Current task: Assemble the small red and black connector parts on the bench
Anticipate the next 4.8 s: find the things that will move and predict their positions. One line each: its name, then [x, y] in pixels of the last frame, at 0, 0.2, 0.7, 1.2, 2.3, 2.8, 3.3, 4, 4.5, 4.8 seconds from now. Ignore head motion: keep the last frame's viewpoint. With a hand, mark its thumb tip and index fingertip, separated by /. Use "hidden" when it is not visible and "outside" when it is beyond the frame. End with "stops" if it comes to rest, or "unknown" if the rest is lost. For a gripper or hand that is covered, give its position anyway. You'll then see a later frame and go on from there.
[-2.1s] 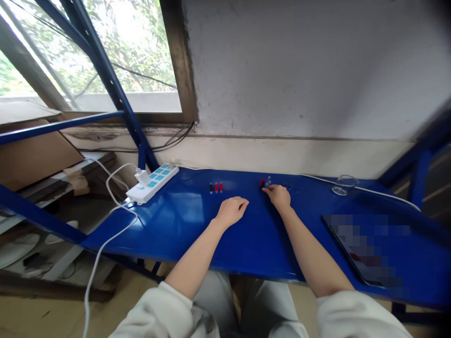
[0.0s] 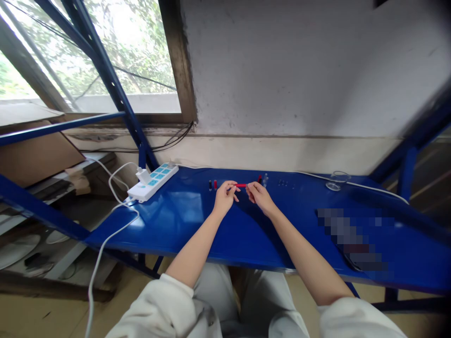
red connector piece: [240, 186] [240, 186] [238, 187] [237, 186] [245, 190] [260, 185] stops
red connector piece: [215, 185] [215, 185] [215, 185] [215, 185] [215, 185] [215, 185] [215, 185] [227, 186] [236, 186] [242, 186]
small clear cap: hidden hidden hidden [242, 191] [266, 188] stops
left hand: [236, 186]/[236, 184] [237, 186]/[236, 184] [241, 188]/[241, 184] [241, 188]/[240, 187] [248, 193]/[247, 192] [261, 188]/[260, 188] [260, 189]/[258, 189] [225, 188]/[215, 174] [220, 187]/[222, 181] [237, 186]/[238, 185]
right hand: [249, 183]/[248, 189] [248, 185]/[247, 185] [247, 186]/[245, 192] [244, 194]/[245, 194] [266, 191]/[267, 192] [265, 191]/[266, 191] [265, 191]/[267, 191] [260, 195]/[262, 198] [247, 195]/[251, 201] [250, 185]/[249, 194]

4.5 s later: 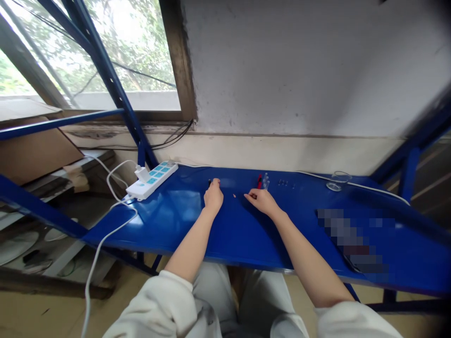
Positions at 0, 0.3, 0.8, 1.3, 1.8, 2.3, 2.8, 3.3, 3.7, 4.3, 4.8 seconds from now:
red connector piece: [235, 185] [242, 186] [243, 188] [239, 185] [237, 184] [241, 189] [257, 186] stops
black connector piece: [209, 184] [209, 184] [209, 184] [209, 184] [209, 184] [209, 184] [209, 184] [209, 184] [211, 184] [214, 185] [240, 189]
small clear cap: hidden hidden hidden hidden [244, 190] [268, 196] [266, 191] stops
left hand: [219, 186]/[221, 180] [236, 186]/[237, 184] [240, 187]/[240, 185] [235, 183]/[235, 182] [238, 185]/[239, 184] [245, 191]/[243, 191] [260, 189]/[258, 188] [259, 192]/[257, 193] [233, 181]/[232, 171] [215, 182]/[216, 181] [240, 188]/[241, 187]
right hand: [246, 194]/[250, 201] [249, 184]/[248, 193] [250, 183]/[250, 195] [247, 187]/[248, 188] [245, 190]/[242, 188] [267, 197]/[267, 197] [265, 193]/[268, 195] [265, 194]/[268, 195] [263, 195]/[267, 199] [248, 195]/[253, 202] [249, 186]/[249, 197]

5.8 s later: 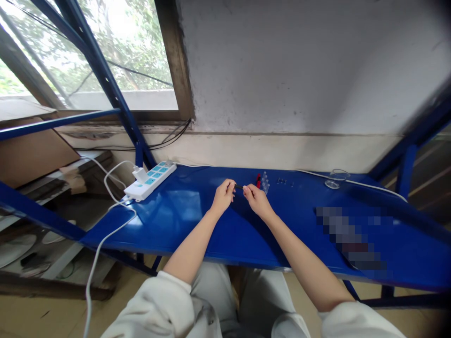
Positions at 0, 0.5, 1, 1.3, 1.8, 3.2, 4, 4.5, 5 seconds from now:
black connector piece: [237, 188] [234, 189] [235, 186] [224, 184] [254, 192] [236, 187] [238, 190] [238, 189] [223, 186]
small clear cap: hidden hidden hidden [240, 191] [266, 196] [245, 191] [245, 193] hidden hidden
left hand: [234, 183]/[236, 188] [230, 180]/[230, 194] [235, 182]/[236, 188] [233, 181]/[234, 183] [260, 195]/[257, 196] [237, 187]/[234, 187] [240, 191]/[238, 189] [241, 191]/[239, 189] [230, 186]/[228, 187]
right hand: [245, 188]/[245, 196] [242, 190]/[241, 195] [241, 192]/[238, 191] [246, 198]/[245, 198] [267, 198]/[268, 199] [250, 198]/[246, 200] [245, 197]/[243, 189] [245, 196]/[242, 188] [241, 198]/[238, 187]

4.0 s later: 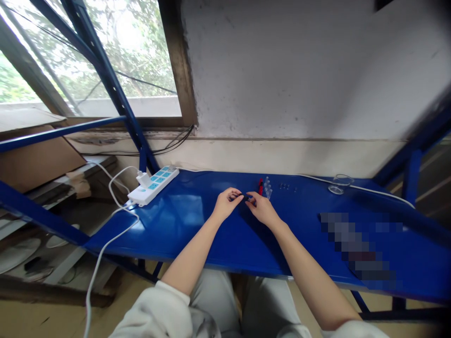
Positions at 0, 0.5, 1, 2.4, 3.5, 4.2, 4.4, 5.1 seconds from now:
red connector piece: [261, 192] [261, 192] [261, 192] [261, 192] [251, 192] [251, 194] [251, 194] [255, 195]
black connector piece: [241, 195] [241, 195] [226, 191] [209, 189] stops
small clear cap: [268, 192] [268, 192] [268, 192] [268, 192] [269, 195] [259, 197] [257, 198] hidden
small clear cap: [247, 198] hidden hidden [209, 194] stops
left hand: [243, 196]/[241, 195] [243, 197]/[242, 194] [232, 192]/[231, 192] [244, 195]/[240, 183] [248, 193]/[247, 193] [248, 195]/[246, 195] [247, 195]/[246, 195] [253, 201]/[256, 190]
right hand: [248, 202]/[245, 194] [247, 201]/[245, 193] [244, 203]/[240, 192] [269, 201]/[272, 199] [267, 199]/[270, 198] [259, 202]/[260, 202] stops

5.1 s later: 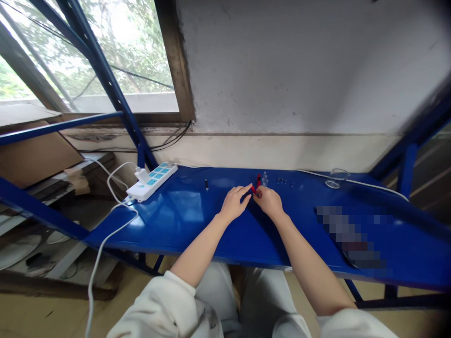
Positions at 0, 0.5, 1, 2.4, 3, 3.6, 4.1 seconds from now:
red connector piece: [259, 183] [259, 183] [259, 183] [259, 183] [259, 183] [257, 185] [243, 188]
red connector piece: [252, 190] [250, 193] [218, 176] [211, 185] stops
left hand: [250, 195]/[253, 185] [248, 193]/[249, 193] [217, 173]/[217, 174] [210, 180]/[211, 180] [252, 189]/[256, 177] [255, 188]/[260, 185] [242, 187]/[241, 186]
right hand: [255, 195]/[256, 196] [253, 197]/[252, 198] [249, 194]/[246, 190] [250, 193]/[247, 189] [267, 194]/[269, 195] [265, 190]/[268, 189] [264, 189]/[266, 189]

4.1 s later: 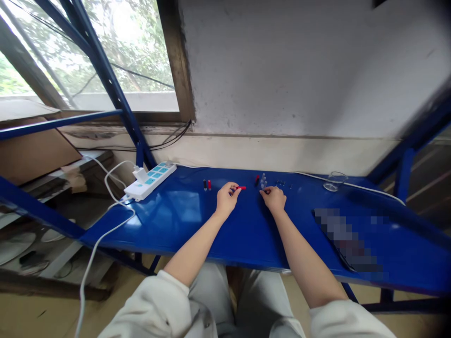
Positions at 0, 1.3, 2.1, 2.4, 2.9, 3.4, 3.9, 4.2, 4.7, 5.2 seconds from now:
red connector piece: [241, 189] [243, 191] [246, 193] [246, 190] [215, 184] stops
small clear cap: [262, 191] [250, 194] hidden hidden hidden hidden hidden hidden [214, 188] [214, 188]
left hand: [240, 188]/[239, 187] [239, 191]/[240, 189] [244, 194]/[245, 191] [243, 187]/[243, 187] [214, 179]/[215, 180] [214, 180]/[214, 180] [214, 182]/[215, 179] [225, 173]/[225, 169] [251, 188]/[258, 175] [254, 187]/[259, 180]
right hand: [262, 190]/[264, 191] [254, 197]/[253, 199] [251, 195]/[250, 197] [249, 194]/[248, 193] [248, 195]/[245, 193] [248, 195]/[246, 194] [250, 195]/[247, 193] [254, 194]/[252, 192] [260, 195]/[262, 189] [258, 194]/[260, 188]

